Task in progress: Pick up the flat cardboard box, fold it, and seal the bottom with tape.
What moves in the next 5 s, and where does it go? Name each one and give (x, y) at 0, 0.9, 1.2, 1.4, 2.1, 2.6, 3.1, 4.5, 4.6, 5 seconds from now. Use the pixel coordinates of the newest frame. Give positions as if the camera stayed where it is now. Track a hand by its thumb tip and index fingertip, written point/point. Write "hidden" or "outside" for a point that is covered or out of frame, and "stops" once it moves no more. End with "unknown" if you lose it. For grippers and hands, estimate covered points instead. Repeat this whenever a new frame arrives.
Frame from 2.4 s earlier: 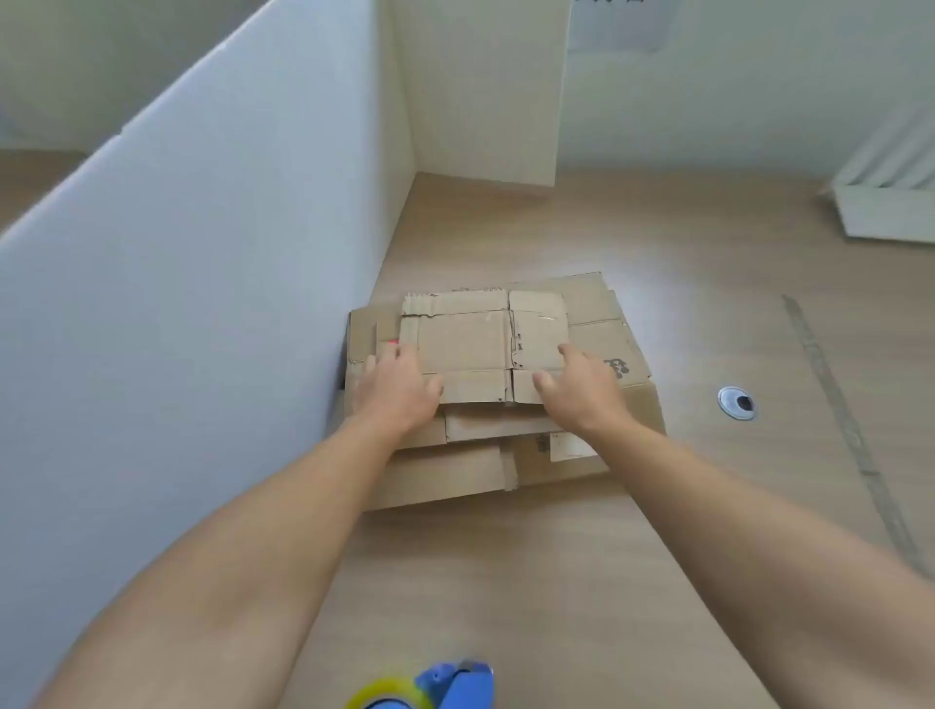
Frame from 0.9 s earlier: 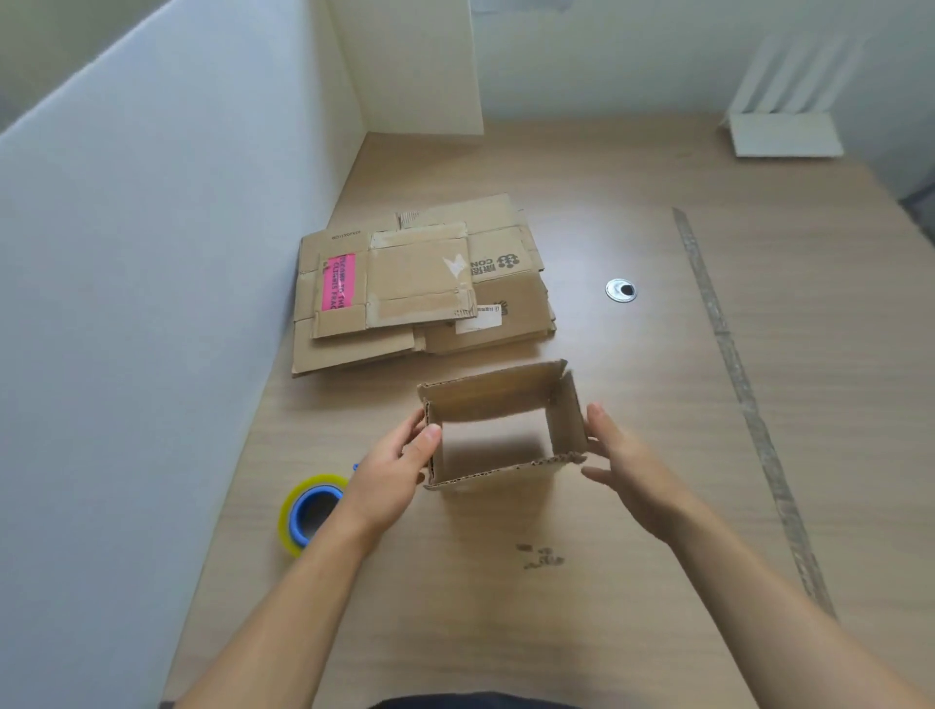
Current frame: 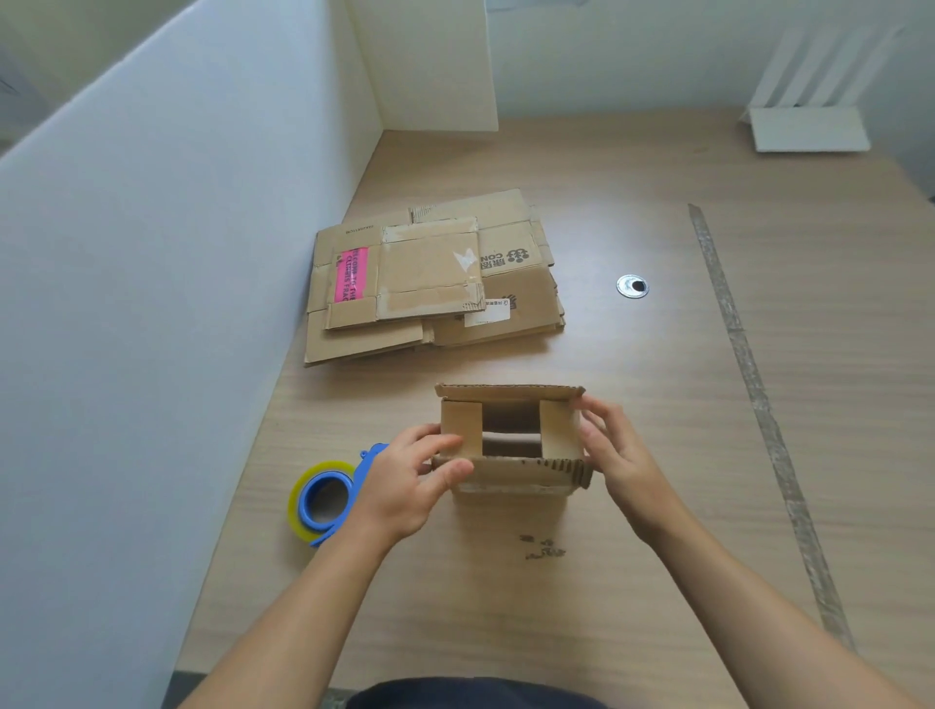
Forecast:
small cardboard box: (511, 439) (519, 427) (509, 434) (508, 459) (480, 449) (485, 448) (482, 447) (493, 446) (494, 446) (503, 452)
blue tape dispenser with yellow roll: (336, 497) (336, 497) (336, 497) (336, 497) (336, 497) (336, 497) (353, 484) (421, 440) (428, 440) (442, 439)
left hand: (470, 460)/(460, 434) (476, 439)/(468, 396) (465, 444)/(455, 402) (464, 472)/(452, 429) (441, 463)/(433, 427) (428, 454)/(423, 423) (383, 485)/(366, 435) (424, 473)/(440, 428) (428, 474)/(449, 428) (440, 471)/(466, 422)
right hand: (582, 421)/(566, 399) (551, 449)/(556, 398) (544, 456)/(545, 408) (541, 483)/(543, 431) (506, 472)/(511, 427) (469, 468)/(469, 439) (470, 466)/(455, 444) (487, 439)/(470, 431) (489, 435)/(482, 440) (520, 430)/(512, 443)

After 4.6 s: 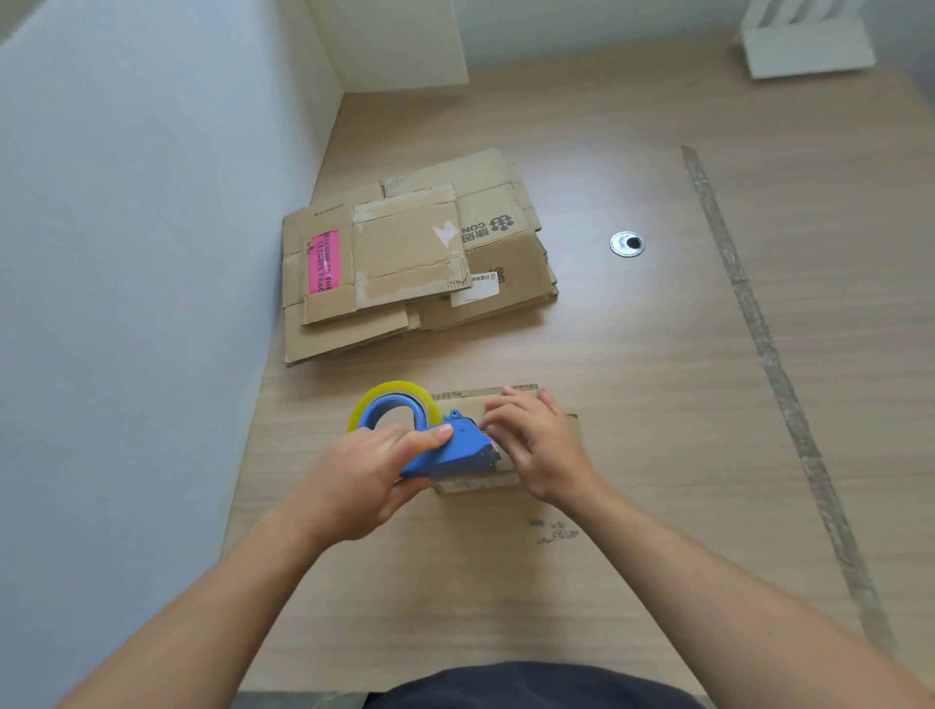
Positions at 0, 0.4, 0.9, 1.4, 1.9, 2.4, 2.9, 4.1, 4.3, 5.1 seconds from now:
small cardboard box: (494, 436) (504, 441) (504, 441) (504, 441) (504, 441) (501, 441) (489, 440) (473, 441) (473, 442) (458, 445)
blue tape dispenser with yellow roll: (424, 436) (439, 433) (448, 431) (449, 430) (449, 431) (455, 428) (435, 428) (310, 463) (312, 460) (302, 460)
left hand: (426, 476)/(444, 425) (439, 471)/(462, 417) (449, 461)/(474, 413) (450, 461)/(475, 412) (451, 460)/(481, 411) (458, 442)/(488, 387) (447, 418)/(482, 380) (321, 458)/(353, 429) (326, 456)/(357, 426) (313, 452)/(346, 418)
right hand: (487, 426)/(481, 430) (520, 416)/(513, 432) (587, 418)/(586, 433) (572, 427)/(580, 439) (566, 422)/(580, 436) (540, 419)/(566, 439) (532, 417)/(557, 435) (525, 413)/(535, 383) (523, 412)/(533, 381) (480, 443)/(487, 417)

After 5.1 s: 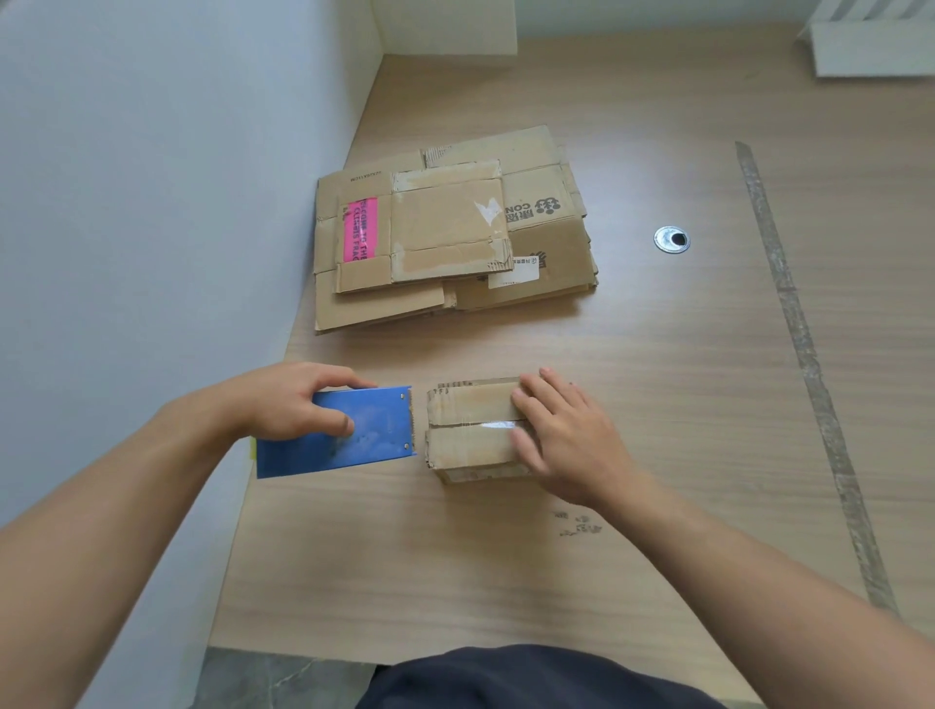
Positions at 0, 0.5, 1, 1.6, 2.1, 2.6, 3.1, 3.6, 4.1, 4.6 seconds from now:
small cardboard box: (491, 430) (485, 426) (485, 424) (484, 423) (500, 420) (504, 421) (508, 424) (537, 415) (535, 395) (520, 394)
blue tape dispenser with yellow roll: (335, 431) (322, 429) (333, 425) (326, 421) (337, 430) (390, 434) (409, 442) (388, 441) (401, 433) (414, 432)
left hand: (351, 425)/(382, 393) (337, 422)/(369, 386) (346, 419)/(376, 393) (337, 416)/(369, 394) (361, 427)/(384, 406) (413, 427)/(425, 404) (431, 419)/(421, 415) (390, 423)/(399, 414) (404, 418)/(395, 372) (415, 423)/(407, 369)
right hand: (515, 430)/(521, 404) (490, 452)/(487, 403) (491, 452)/(483, 411) (495, 453)/(486, 410) (509, 446)/(501, 406) (512, 445)/(505, 407) (513, 449)/(503, 409) (558, 431)/(538, 408) (520, 451)/(519, 396) (526, 472)/(519, 408)

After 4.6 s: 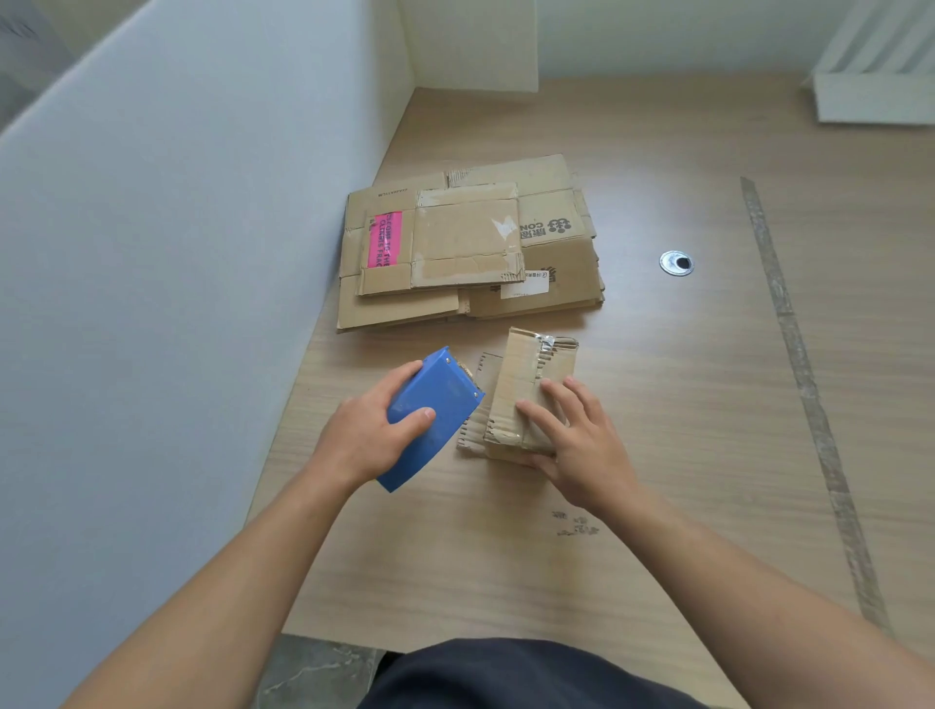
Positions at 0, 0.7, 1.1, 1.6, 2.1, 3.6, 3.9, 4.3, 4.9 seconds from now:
blue tape dispenser with yellow roll: (425, 418) (425, 419) (429, 426) (438, 430) (441, 426) (421, 436) (426, 433) (431, 432) (441, 433)
left hand: (427, 409)/(422, 361) (426, 411)/(421, 363) (431, 418)/(425, 368) (439, 428)/(438, 373) (435, 462)/(460, 408) (444, 428)/(466, 411) (448, 425)/(466, 412) (456, 427)/(474, 407) (468, 427)/(484, 406)
right hand: (528, 470)/(524, 408) (528, 474)/(521, 408) (527, 470)/(520, 406) (525, 462)/(521, 407) (524, 434)/(514, 382) (582, 431)/(594, 447) (579, 434)/(592, 453) (569, 436)/(571, 445) (564, 443)/(574, 462)

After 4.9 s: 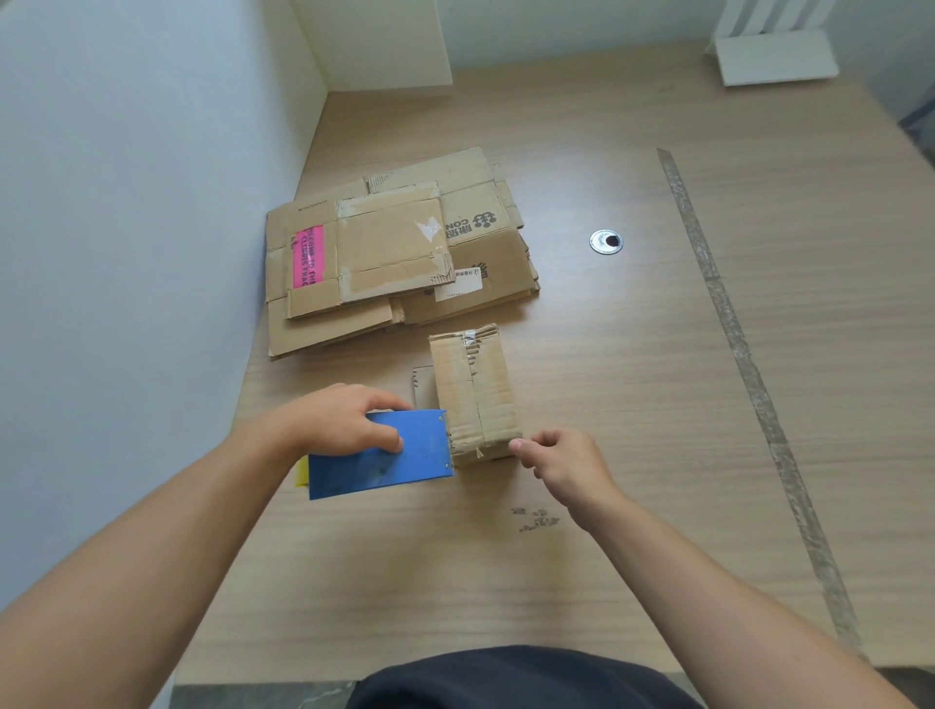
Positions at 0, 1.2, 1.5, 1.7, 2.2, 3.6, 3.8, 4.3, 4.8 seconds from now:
small cardboard box: (473, 395) (460, 381) (461, 381) (462, 383) (464, 384) (478, 385) (477, 384) (480, 411) (508, 412)
blue tape dispenser with yellow roll: (378, 453) (380, 457) (359, 467) (339, 465) (368, 446) (364, 459) (373, 445) (378, 433) (362, 431)
left hand: (405, 443)/(422, 417) (392, 447)/(415, 417) (365, 458)/(390, 429) (350, 453)/(378, 425) (389, 429)/(403, 394) (363, 431)/(359, 395) (371, 419)/(365, 383) (378, 408)/(371, 370) (362, 412)/(353, 368)
right hand: (510, 441)/(521, 459) (472, 439)/(458, 396) (471, 433)/(457, 395) (469, 433)/(457, 396) (470, 435)/(457, 396) (482, 439)/(468, 393) (477, 435)/(467, 398) (492, 455)/(467, 383) (499, 425)/(464, 386)

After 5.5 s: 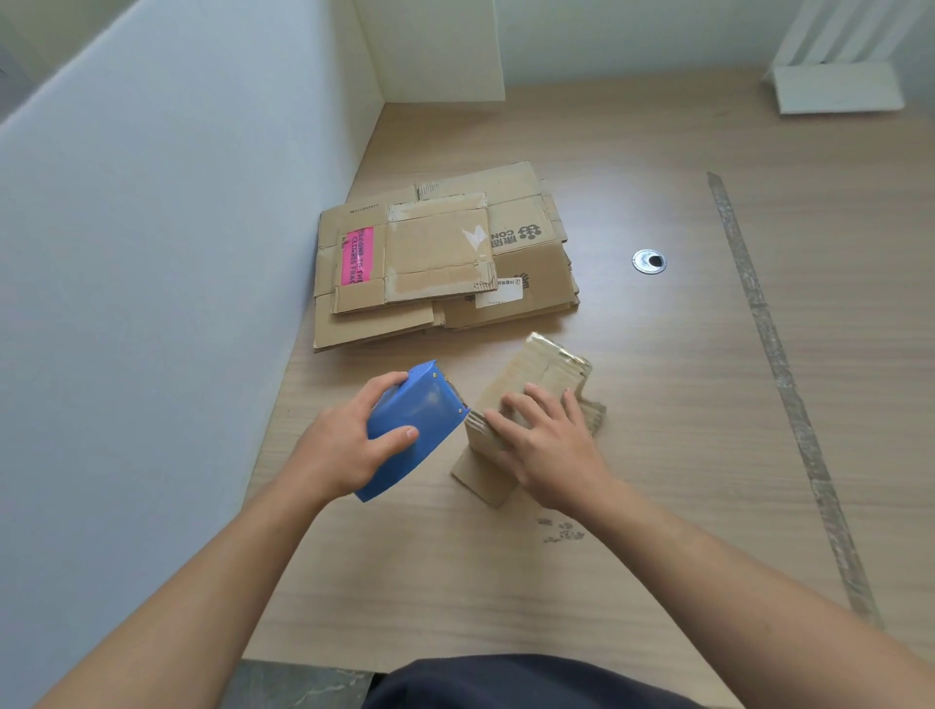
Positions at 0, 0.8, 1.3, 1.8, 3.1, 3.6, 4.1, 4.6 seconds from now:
small cardboard box: (529, 409) (496, 406) (496, 406) (496, 406) (501, 401) (490, 393) (492, 394) (498, 396)
blue tape dispenser with yellow roll: (409, 428) (430, 442) (447, 464) (434, 493) (432, 473) (428, 466) (409, 464) (396, 453)
left hand: (409, 425)/(404, 375) (432, 478)/(451, 426) (435, 484)/(455, 413) (447, 476)/(462, 445) (454, 458)/(461, 431) (448, 450)/(457, 423) (424, 454)/(440, 421) (408, 448)/(429, 417)
right hand: (504, 468)/(492, 424) (491, 426)/(485, 405) (548, 421)/(560, 427) (552, 400)/(572, 415) (542, 424)/(558, 444) (538, 416)/(535, 379) (517, 437)/(493, 409) (512, 441)/(492, 410)

